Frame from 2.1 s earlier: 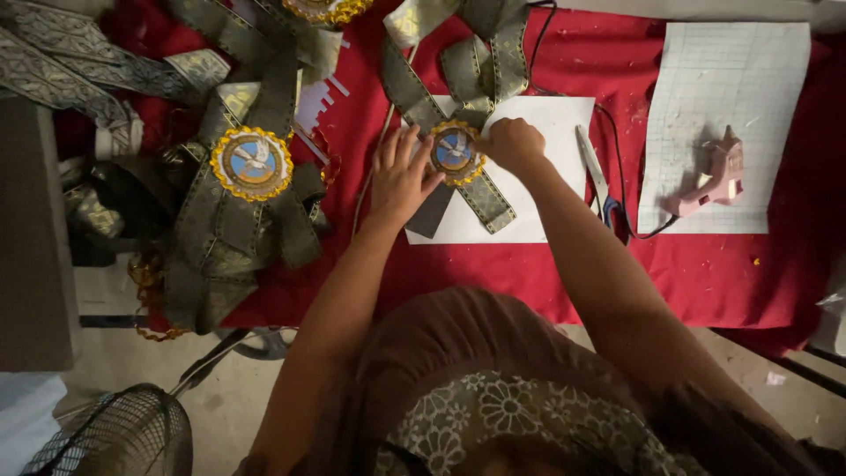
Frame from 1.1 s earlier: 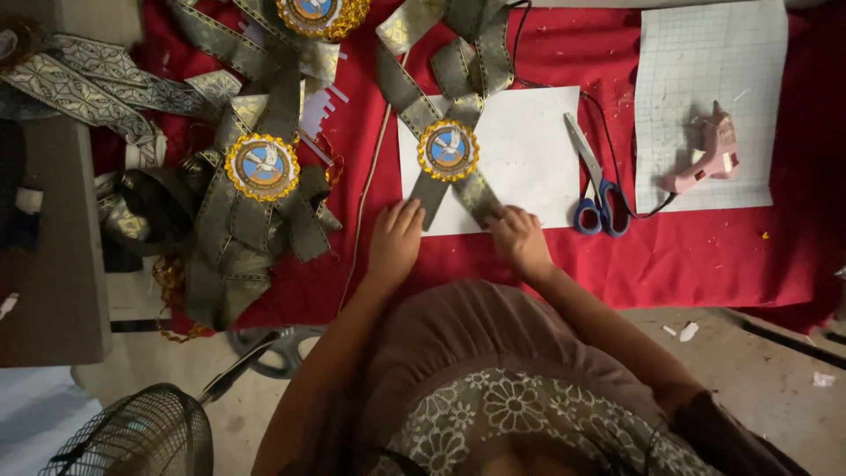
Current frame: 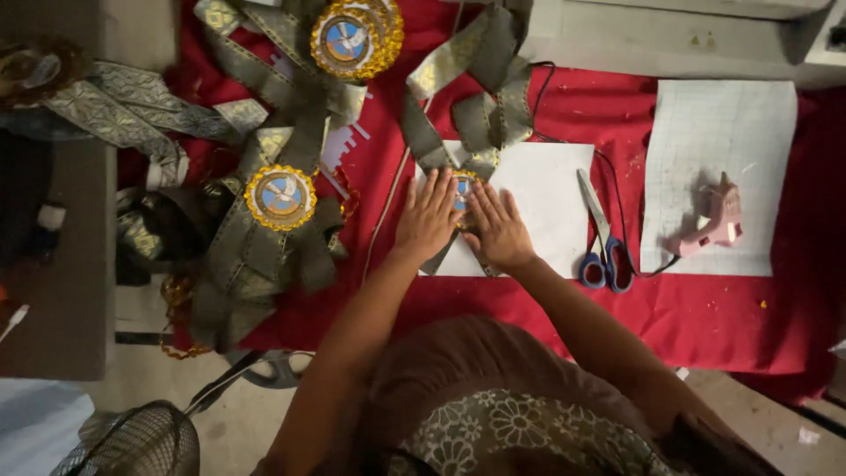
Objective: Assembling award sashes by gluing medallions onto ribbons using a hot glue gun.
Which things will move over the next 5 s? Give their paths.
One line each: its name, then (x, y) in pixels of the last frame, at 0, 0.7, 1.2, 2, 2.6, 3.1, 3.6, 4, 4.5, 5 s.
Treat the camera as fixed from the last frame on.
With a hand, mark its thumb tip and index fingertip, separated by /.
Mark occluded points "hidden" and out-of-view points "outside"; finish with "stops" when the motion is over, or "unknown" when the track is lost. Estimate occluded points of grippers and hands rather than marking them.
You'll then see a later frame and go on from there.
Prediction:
large gold medallion on silver patterned sash: (37, 71) (37, 71) (37, 71) (297, 224) (329, 209) (340, 144) (328, 127) (326, 123) (430, 169) (453, 184)
left hand: (461, 212)/(452, 178) (464, 204)/(455, 171) (116, 66)/(59, 60) (256, 207)/(263, 182) (305, 203)/(294, 193) (297, 158)/(289, 133) (322, 162)/(318, 132) (319, 163)/(327, 154) (420, 198)/(423, 206) (443, 208)/(438, 215)
right hand: (464, 237)/(474, 194) (472, 231)/(470, 196) (473, 225)/(468, 190) (431, 200)/(418, 175) (352, 179)/(346, 154) (379, 203)/(362, 183) (403, 203)/(391, 174) (448, 175)/(447, 182) (503, 238)/(501, 238) (503, 258)/(512, 261)

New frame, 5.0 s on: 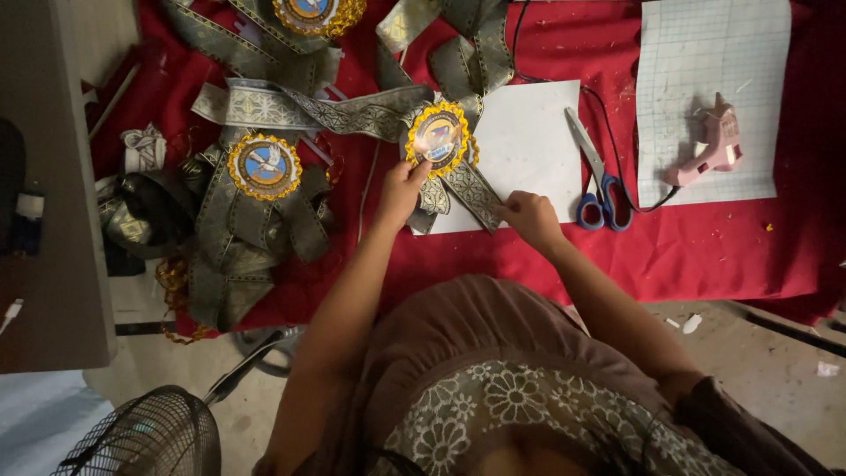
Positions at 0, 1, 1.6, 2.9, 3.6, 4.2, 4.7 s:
dove medallion on olive ribbon sash: (464, 153) (464, 153) (464, 153) (464, 153) (464, 153) (464, 153) (432, 141)
large gold medallion on silver patterned sash: (438, 138) (422, 132) (60, 78) (120, 115) stops
pink hot glue gun: (713, 147) (713, 147) (713, 147) (713, 147) (695, 155) (694, 106) (693, 135)
sheet of graph paper: (713, 100) (713, 100) (713, 100) (713, 100) (713, 100) (713, 100) (672, 108)
left hand: (429, 164)/(426, 173) (411, 159)/(415, 169) (62, 120)/(36, 109) (445, 188)/(437, 151) (452, 182)/(448, 169) (444, 182)/(441, 172) (440, 173)/(436, 166)
right hand: (496, 209)/(505, 212) (489, 203)/(503, 201) (482, 184)/(481, 180) (453, 208)/(456, 169) (681, 168)/(686, 188) (680, 136)/(706, 117) (668, 153)/(682, 133)

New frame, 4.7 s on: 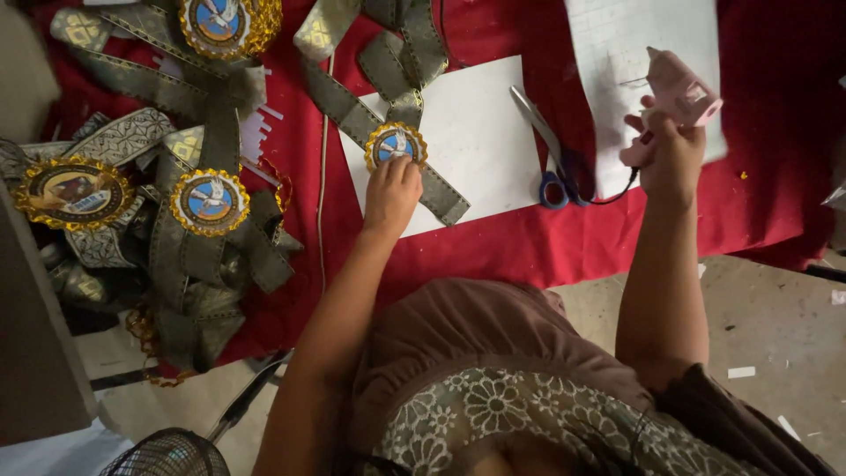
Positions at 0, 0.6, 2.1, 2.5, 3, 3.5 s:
dove medallion on olive ribbon sash: (395, 149) (384, 144) (379, 143) (383, 138) stops
pink hot glue gun: (675, 98) (640, 99) (583, 82) (517, 117) (449, 141) (447, 142)
sheet of graph paper: (648, 73) (599, 90) (583, 70) (583, 80) stops
left hand: (417, 172)/(412, 167) (399, 175)/(400, 160) (398, 169)/(393, 158) stops
right hand: (656, 114)/(669, 89) (634, 106)/(625, 94) (568, 107)/(559, 83) (510, 150)/(514, 124) (450, 158)/(450, 154) (447, 156)/(448, 153)

